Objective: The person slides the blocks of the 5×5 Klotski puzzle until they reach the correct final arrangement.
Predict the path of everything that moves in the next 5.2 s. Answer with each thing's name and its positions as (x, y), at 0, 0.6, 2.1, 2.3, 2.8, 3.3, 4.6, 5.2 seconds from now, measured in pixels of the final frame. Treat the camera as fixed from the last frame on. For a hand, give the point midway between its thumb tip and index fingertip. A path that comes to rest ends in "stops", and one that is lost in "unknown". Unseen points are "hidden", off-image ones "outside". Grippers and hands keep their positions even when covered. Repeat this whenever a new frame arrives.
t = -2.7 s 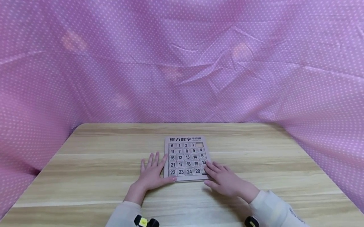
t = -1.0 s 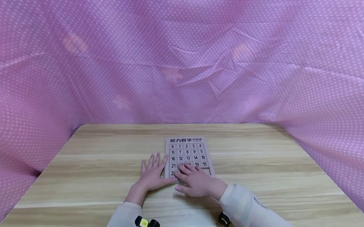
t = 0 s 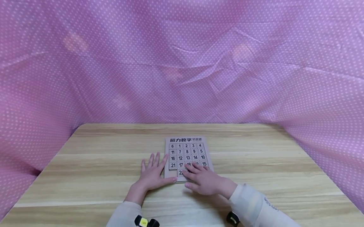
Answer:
number 1 tile: (180, 146) (180, 146) (180, 146) (180, 146) (180, 146) (180, 146) (175, 145) (172, 145)
number 2 tile: (187, 146) (187, 146) (187, 146) (187, 146) (187, 146) (187, 146) (181, 145) (179, 145)
number 3 tile: (193, 146) (193, 146) (193, 146) (193, 146) (193, 146) (193, 146) (188, 145) (185, 144)
number 4 tile: (200, 145) (200, 145) (200, 145) (200, 145) (200, 145) (200, 145) (195, 145) (192, 145)

